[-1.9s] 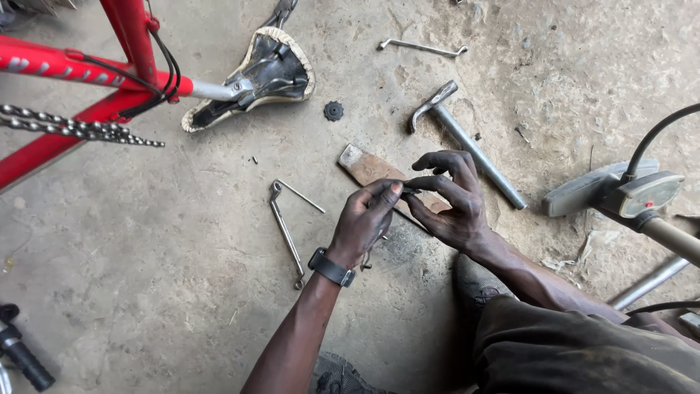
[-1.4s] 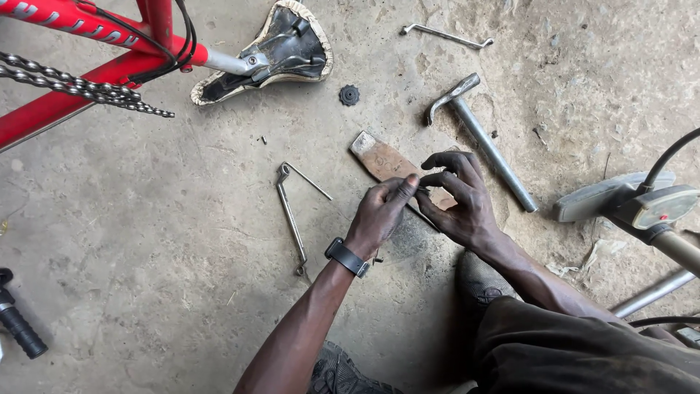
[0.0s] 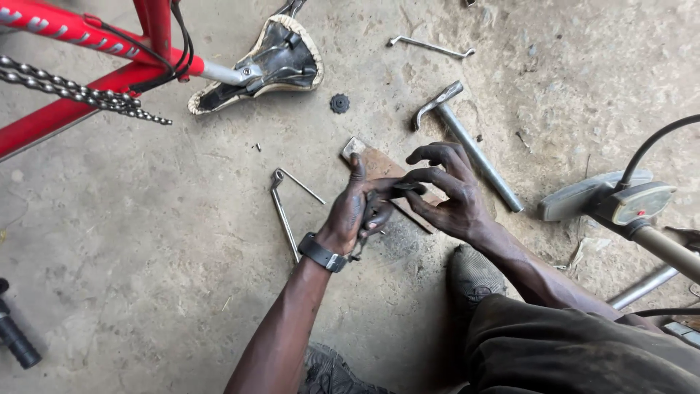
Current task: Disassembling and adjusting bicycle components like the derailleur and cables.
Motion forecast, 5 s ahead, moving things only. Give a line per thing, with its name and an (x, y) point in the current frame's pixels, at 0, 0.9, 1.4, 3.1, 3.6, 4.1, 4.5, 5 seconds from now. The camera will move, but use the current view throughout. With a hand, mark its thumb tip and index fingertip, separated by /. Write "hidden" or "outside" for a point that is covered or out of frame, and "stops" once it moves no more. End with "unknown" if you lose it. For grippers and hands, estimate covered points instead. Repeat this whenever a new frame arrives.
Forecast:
black toothed jockey wheel: (409, 187) (444, 178) (434, 178) (299, 142) (306, 148) (355, 154) (363, 144) (412, 103)
dark metal derailleur cage plate: (365, 228) (343, 247) (382, 207) (294, 209) (302, 214) (360, 217) (367, 199) (499, 92)
left hand: (347, 162)/(404, 185) (353, 163)/(395, 182) (427, 200)/(428, 171) (288, 141)/(293, 143) (293, 150)/(299, 151) (344, 154)/(355, 156) (348, 143)/(359, 138) (401, 100)/(402, 89)
right hand: (403, 185)/(405, 181) (438, 192)/(440, 184) (437, 196)/(432, 180) (357, 212)/(354, 206) (366, 206)/(367, 195) (386, 188)/(378, 194) (383, 208)/(382, 212) (520, 131)/(509, 129)

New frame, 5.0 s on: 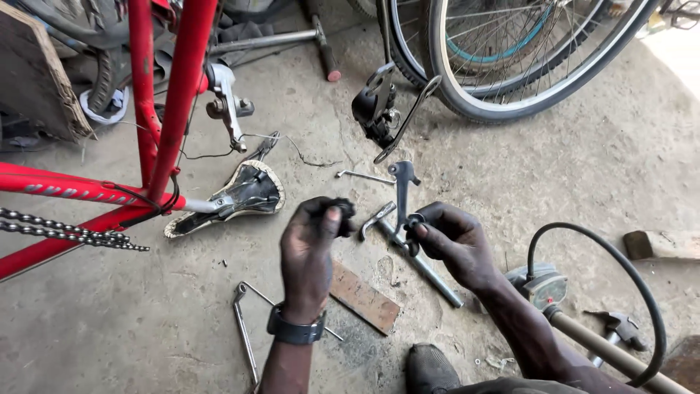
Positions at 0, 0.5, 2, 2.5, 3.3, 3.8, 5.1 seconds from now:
black toothed jockey wheel: (342, 210) (392, 212) (368, 196) (349, 190) (331, 177) (352, 168) (364, 161)
dark metal derailleur cage plate: (402, 202) (393, 206) (376, 210) (359, 216) (350, 210) (370, 204) (385, 198)
black rear derailleur: (380, 113) (380, 113) (380, 113) (380, 113) (355, 120) (368, 106) (372, 119)
left hand: (334, 208)/(336, 201) (380, 210)/(381, 204) (363, 200)/(366, 192) (338, 194)/(343, 190) (326, 188)/(334, 177) (340, 178)/(351, 166) (353, 175)/(365, 161)
right hand: (421, 227)/(415, 226) (400, 234)/(396, 232) (411, 219)/(406, 208) (407, 220)/(393, 219) (376, 143)/(355, 143) (388, 129)/(367, 136) (398, 118)/(389, 119)

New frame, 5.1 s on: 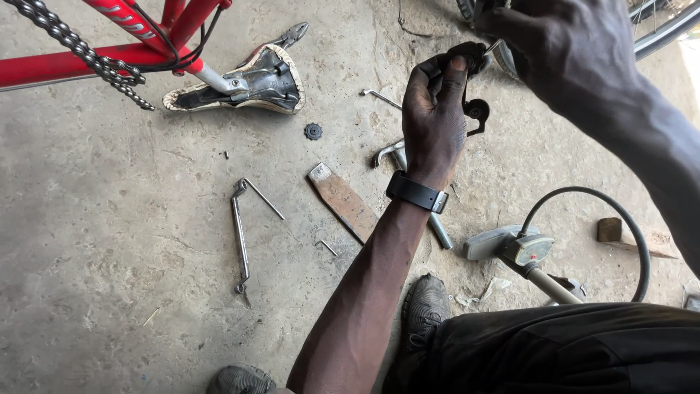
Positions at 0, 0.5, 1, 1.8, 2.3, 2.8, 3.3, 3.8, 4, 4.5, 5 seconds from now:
black toothed jockey wheel: (468, 58) (481, 59) (485, 60) (464, 33) (470, 34) (465, 39) (461, 49) (459, 61) (465, 62) (465, 66) (462, 68)
dark metal derailleur cage plate: (475, 106) (485, 109) (489, 110) (473, 83) (480, 84) (478, 89) (471, 100) (469, 112) (471, 116) (469, 118) (469, 123)
black rear derailleur: (486, 13) (498, 19) (511, 25) outside outside outside outside (489, 9) (492, 13) (504, 15) (503, 10)
left hand: (459, 68)/(458, 63) (469, 69)/(468, 62) (472, 71)/(473, 67) (452, 43)/(460, 38) (459, 43)/(458, 39) (460, 48)/(454, 44) (455, 59)/(448, 56) (454, 71)/(448, 65) (461, 73)/(452, 70) (460, 75)/(452, 68) (457, 76)/(449, 76)

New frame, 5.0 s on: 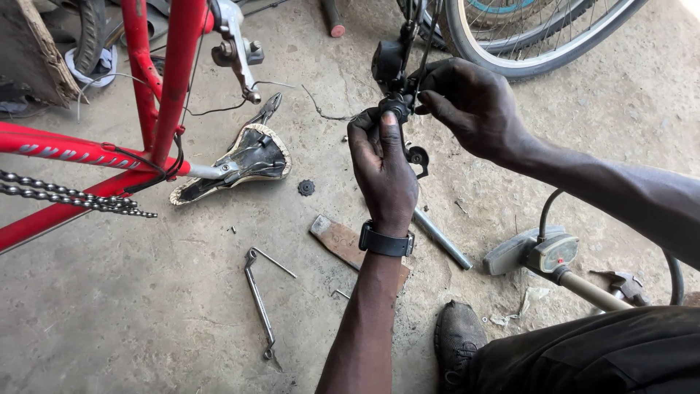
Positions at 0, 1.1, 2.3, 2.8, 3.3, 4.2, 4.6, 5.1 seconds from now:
black toothed jockey wheel: (394, 109) (411, 122) (399, 147) (376, 156) (391, 172) (428, 134) (423, 107) (400, 105)
dark metal derailleur cage plate: (416, 155) (426, 171) hidden (373, 205) (382, 216) (339, 195) (364, 151) (372, 141)
black rear derailleur: (395, 66) (411, 69) (428, 59) (428, 59) (428, 59) (428, 59) (428, 59) (381, 51)
left hand: (387, 120)/(388, 117) (406, 134)/(402, 124) (395, 150)/(392, 145) (367, 169)/(360, 163) (380, 180)/(378, 172) (335, 172)/(335, 147) (392, 126)/(371, 96) (391, 113)/(384, 94)
right hand: (426, 104)/(424, 91) (450, 99)/(448, 79) (419, 141)/(410, 139) (394, 162)/(387, 142) (407, 182)/(408, 172) (432, 140)/(430, 123) (424, 111)/(426, 89) (406, 110)/(406, 91)

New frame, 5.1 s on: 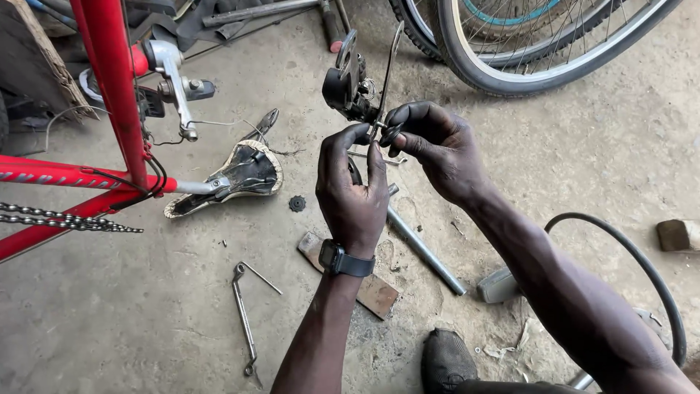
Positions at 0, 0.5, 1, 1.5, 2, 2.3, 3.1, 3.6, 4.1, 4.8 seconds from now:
dark metal derailleur cage plate: (354, 173) (364, 174) (362, 171) (360, 169) (370, 164) (377, 160) (368, 162) (373, 163) (369, 164) (360, 167)
black rear derailleur: (352, 92) (357, 89) (349, 90) (335, 97) (336, 91) (341, 86) (339, 91) (347, 92) stops
right hand: (395, 139)/(397, 120) (400, 139)/(402, 119) (397, 134)/(409, 120) (387, 141)/(397, 124) (404, 136)/(409, 121) (397, 139)/(410, 129) (394, 139)/(401, 109) (394, 144)/(405, 121) (395, 147)/(409, 117) (394, 135)/(411, 119)

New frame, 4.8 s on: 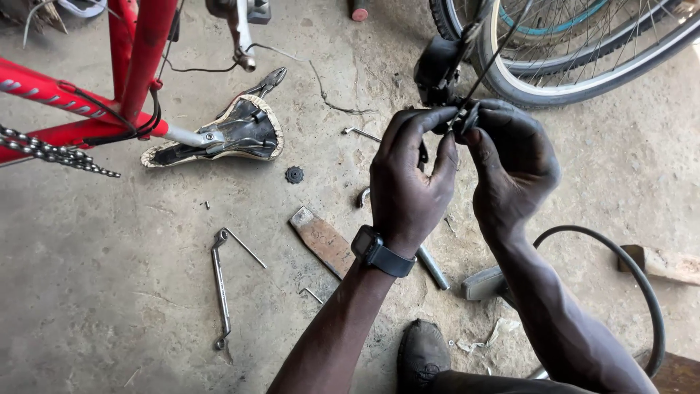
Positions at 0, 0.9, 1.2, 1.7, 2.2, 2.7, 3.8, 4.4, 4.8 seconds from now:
black toothed jockey wheel: (468, 118) (462, 119) (468, 116) (471, 123) (476, 123) (479, 129) (482, 122) (482, 121) (480, 127)
dark metal derailleur cage plate: (422, 155) (425, 151) (430, 147) (432, 152) (437, 154) (437, 159) (449, 157) (440, 158) (427, 154)
left hand: (447, 133)/(451, 110) (454, 128)/(451, 111) (456, 129)/(456, 113) (459, 139)/(460, 112) (471, 141)/(471, 114) (469, 150)/(472, 118) (457, 146)/(462, 109) (458, 145)/(457, 111) (450, 143)/(448, 110)
right hand: (465, 127)/(487, 114) (473, 125)/(485, 124) (476, 132)/(489, 126) (480, 132)/(500, 132) (487, 131)/(494, 130) (503, 128)/(499, 116) (486, 139)/(492, 137) (473, 143)/(503, 107) (486, 148)/(505, 107)

